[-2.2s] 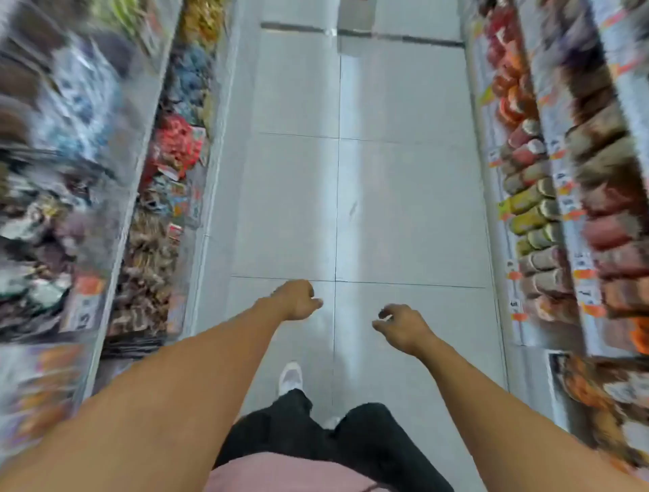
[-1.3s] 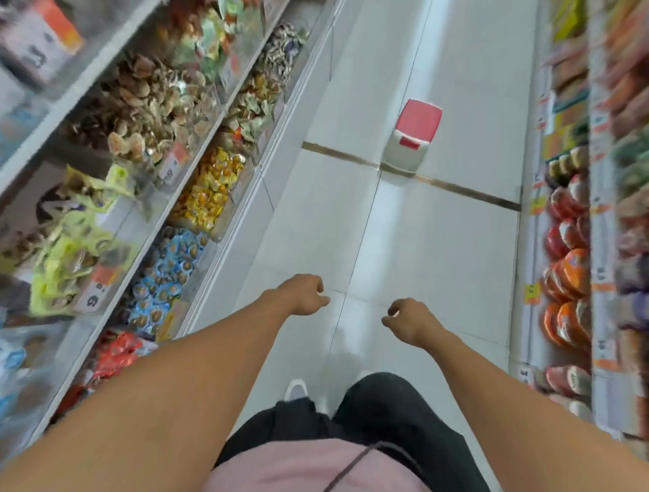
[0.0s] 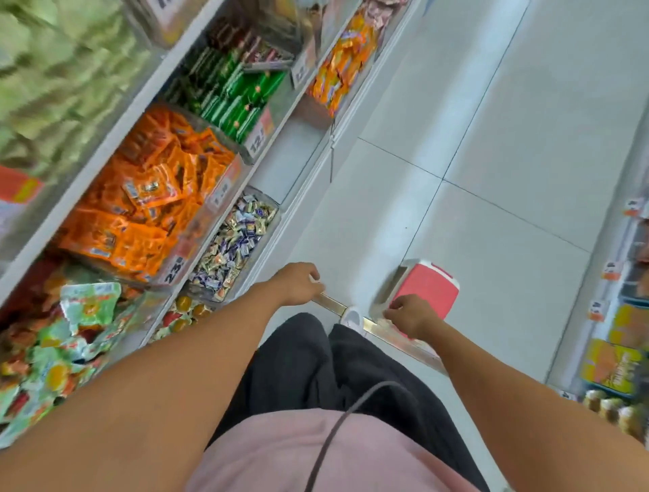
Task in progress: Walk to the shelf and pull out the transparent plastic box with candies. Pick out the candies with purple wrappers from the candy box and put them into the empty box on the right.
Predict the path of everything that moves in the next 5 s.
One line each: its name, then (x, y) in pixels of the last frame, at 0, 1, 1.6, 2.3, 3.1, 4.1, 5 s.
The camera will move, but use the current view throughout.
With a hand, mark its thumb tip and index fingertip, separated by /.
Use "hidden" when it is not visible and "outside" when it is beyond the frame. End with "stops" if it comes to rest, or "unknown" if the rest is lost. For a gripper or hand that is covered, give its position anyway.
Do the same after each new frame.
clear plastic box of mixed candies: (233, 243) (233, 243) (233, 243) (233, 239) (249, 249) (257, 250) (256, 252)
left hand: (325, 286)/(318, 280) (328, 187)/(326, 193) (280, 227)/(278, 233) (255, 243)/(252, 243) (269, 256)/(266, 256) (304, 214)/(305, 204) (268, 261)/(266, 266)
right hand: (388, 313)/(392, 319) (330, 168)/(325, 170) (292, 215)/(284, 212) (266, 230)/(265, 227) (282, 239)/(282, 239) (318, 187)/(317, 187) (279, 240)/(284, 237)

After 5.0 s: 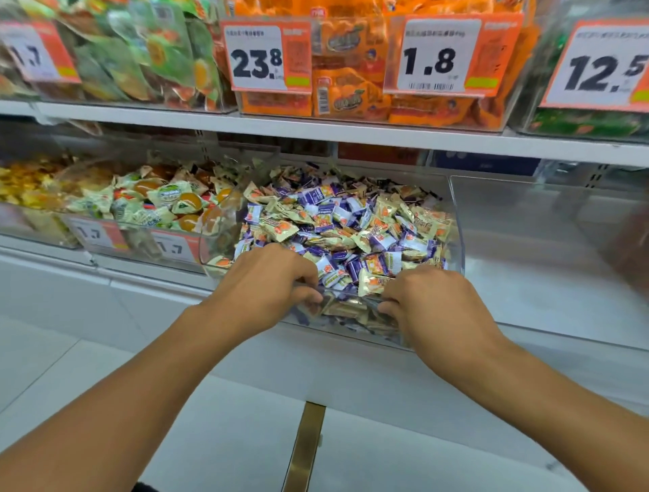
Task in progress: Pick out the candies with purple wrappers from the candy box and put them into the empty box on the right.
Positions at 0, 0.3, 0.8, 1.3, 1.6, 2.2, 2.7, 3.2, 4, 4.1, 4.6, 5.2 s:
bunch of purple-wrapped candies: hidden hidden (422, 204) (401, 246) (397, 232) (400, 223) (530, 238) (571, 299) hidden hidden hidden hidden
bunch of purple-wrapped candies: hidden hidden (318, 263) (324, 226) (336, 262) (337, 217) (466, 213) (535, 292) hidden hidden hidden hidden
bunch of purple-wrapped candies: hidden hidden hidden hidden hidden hidden hidden hidden hidden hidden (353, 196) (332, 209)
bunch of purple-wrapped candies: hidden hidden hidden hidden hidden hidden hidden hidden (325, 280) (320, 254) (291, 221) (255, 180)
left hand: (324, 289)/(312, 291) (330, 275)/(307, 271) (339, 270)/(319, 262) (308, 226)/(328, 227) (345, 279)/(332, 258) (339, 223)/(330, 245) (475, 214)/(470, 216) (419, 229)/(420, 222) (327, 277)/(320, 267) (325, 258)/(315, 252) (325, 224)/(317, 199) (277, 192)/(279, 194)
right hand: (381, 290)/(392, 305) (365, 266)/(387, 276) (414, 206)/(418, 224) (380, 257)/(401, 251) (376, 242)/(372, 244) (383, 225)/(393, 207) (517, 228)/(525, 246) (515, 200)/(503, 193) (350, 252)/(366, 258) (346, 272)/(370, 262) (361, 193)/(359, 195) (335, 211)/(340, 209)

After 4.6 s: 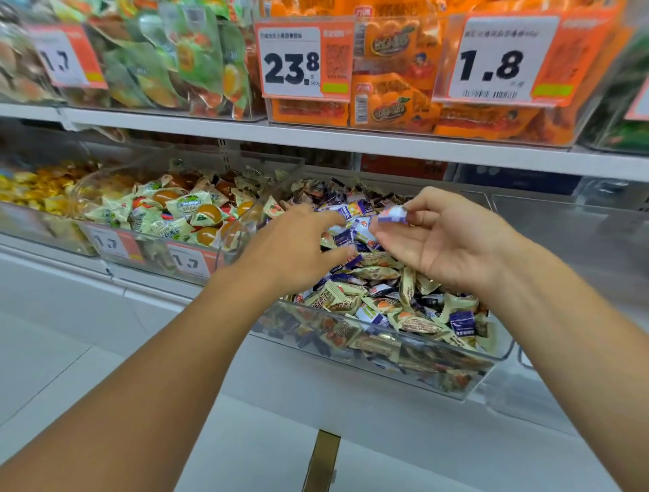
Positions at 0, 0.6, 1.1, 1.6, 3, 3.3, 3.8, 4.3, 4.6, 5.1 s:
bunch of purple-wrapped candies: (392, 216) (365, 228) (348, 223) (421, 213) (633, 334) hidden hidden hidden hidden hidden
bunch of purple-wrapped candies: (317, 239) (281, 193) (311, 213) (336, 214) (587, 348) hidden hidden hidden hidden hidden
bunch of purple-wrapped candies: hidden hidden hidden hidden hidden hidden (374, 230) (399, 214) (411, 227) (391, 215)
bunch of purple-wrapped candies: hidden hidden hidden hidden hidden hidden hidden (350, 206) (350, 235) (359, 235)
left hand: (355, 244)/(346, 215) (304, 207)/(306, 210) (328, 212)/(331, 220) (352, 221)/(348, 218) (516, 233)/(528, 206) (358, 229)/(352, 203) (354, 236)/(357, 200) (362, 217)/(355, 201) (369, 244)/(349, 220) (366, 246)/(360, 215)
right hand: (399, 212)/(397, 214) (366, 230)/(372, 228) (344, 230)/(347, 213) (398, 209)/(399, 216) (599, 243)/(587, 259) (438, 240)/(424, 226) (361, 234)/(361, 218) (398, 206)/(401, 216) (385, 231)/(401, 226) (398, 222)/(400, 220)

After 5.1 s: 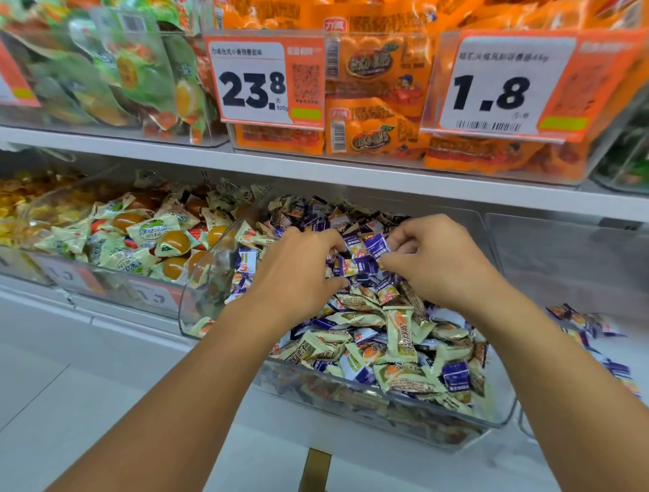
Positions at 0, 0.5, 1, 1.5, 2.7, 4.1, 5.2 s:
bunch of purple-wrapped candies: (377, 246) (366, 265) (421, 265) (593, 324) hidden hidden hidden
bunch of purple-wrapped candies: (343, 267) (337, 269) (350, 266) (569, 289) hidden hidden hidden
left hand: (351, 280)/(343, 243) (346, 280)/(338, 262) (360, 275)/(345, 271) (587, 317)/(578, 276) (394, 317)/(395, 283) (416, 347)/(408, 294) (357, 302)/(341, 301)
right hand: (385, 255)/(387, 252) (355, 268)/(353, 257) (420, 270)/(432, 292) (585, 301)/(569, 301) (448, 319)/(433, 304) (475, 324)/(442, 319) (410, 301)/(409, 289)

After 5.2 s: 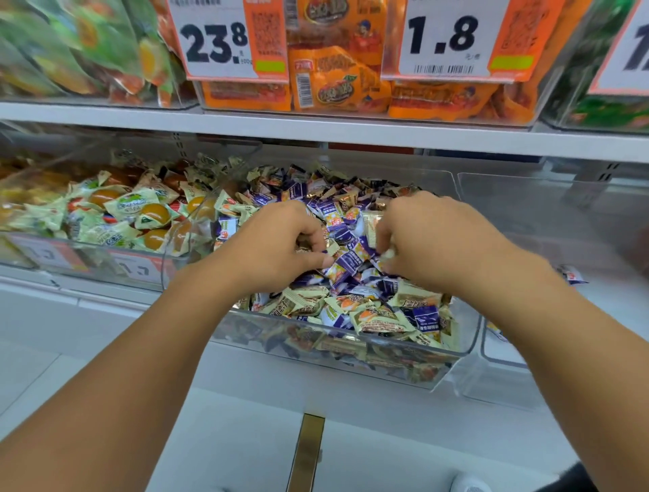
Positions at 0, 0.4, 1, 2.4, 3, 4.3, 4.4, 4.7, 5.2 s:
bunch of purple-wrapped candies: (350, 262) (347, 272) (365, 227) (330, 247) (556, 259) hidden hidden hidden hidden
bunch of purple-wrapped candies: hidden (310, 213) (299, 211) (306, 241) (500, 230) hidden hidden hidden hidden
left hand: (334, 258)/(318, 257) (317, 212)/(302, 222) (295, 198)/(305, 208) (315, 243)/(301, 245) (503, 225)/(499, 217) (347, 313)/(355, 295) (335, 302)/(346, 290) (328, 315)/(328, 296) (314, 257)/(331, 258)
right hand: (383, 253)/(382, 242) (346, 270)/(360, 256) (358, 237)/(357, 228) (338, 238)/(348, 247) (518, 239)/(520, 249) (418, 288)/(398, 287) (422, 302)/(417, 293) (427, 329)/(419, 309) (424, 330)/(401, 313)

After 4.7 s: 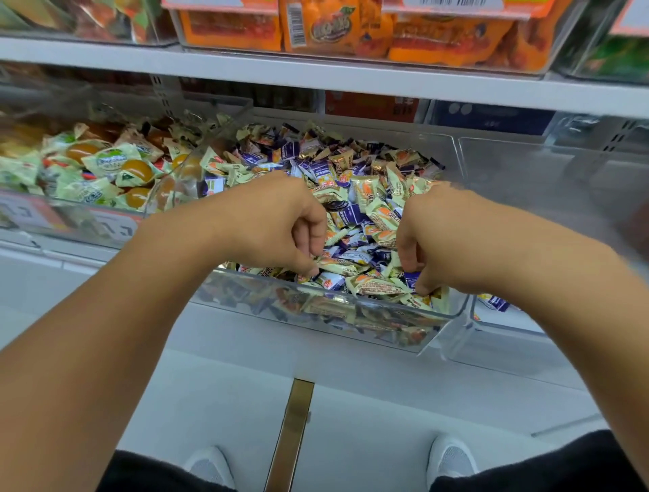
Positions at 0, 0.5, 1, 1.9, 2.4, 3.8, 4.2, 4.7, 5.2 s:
bunch of purple-wrapped candies: (412, 279) (415, 280) (382, 194) (364, 249) (386, 228) (479, 202) (592, 250) (562, 299) hidden
bunch of purple-wrapped candies: hidden (315, 231) (317, 215) (327, 270) (332, 236) (366, 172) (548, 197) (498, 267) hidden
left hand: (318, 277)/(319, 258) (305, 217)/(323, 218) (312, 206)/(324, 209) (323, 275)/(345, 263) (343, 250)/(328, 238) (392, 180)/(374, 181) (573, 216)/(556, 202) (440, 264)/(434, 193) (325, 219)/(346, 205)
right hand: (419, 293)/(411, 273) (415, 294)/(393, 277) (360, 207)/(367, 220) (362, 257)/(380, 252) (367, 241)/(377, 245) (440, 209)/(453, 219) (548, 234)/(541, 240) (478, 205)/(457, 189) (382, 252)/(415, 249)

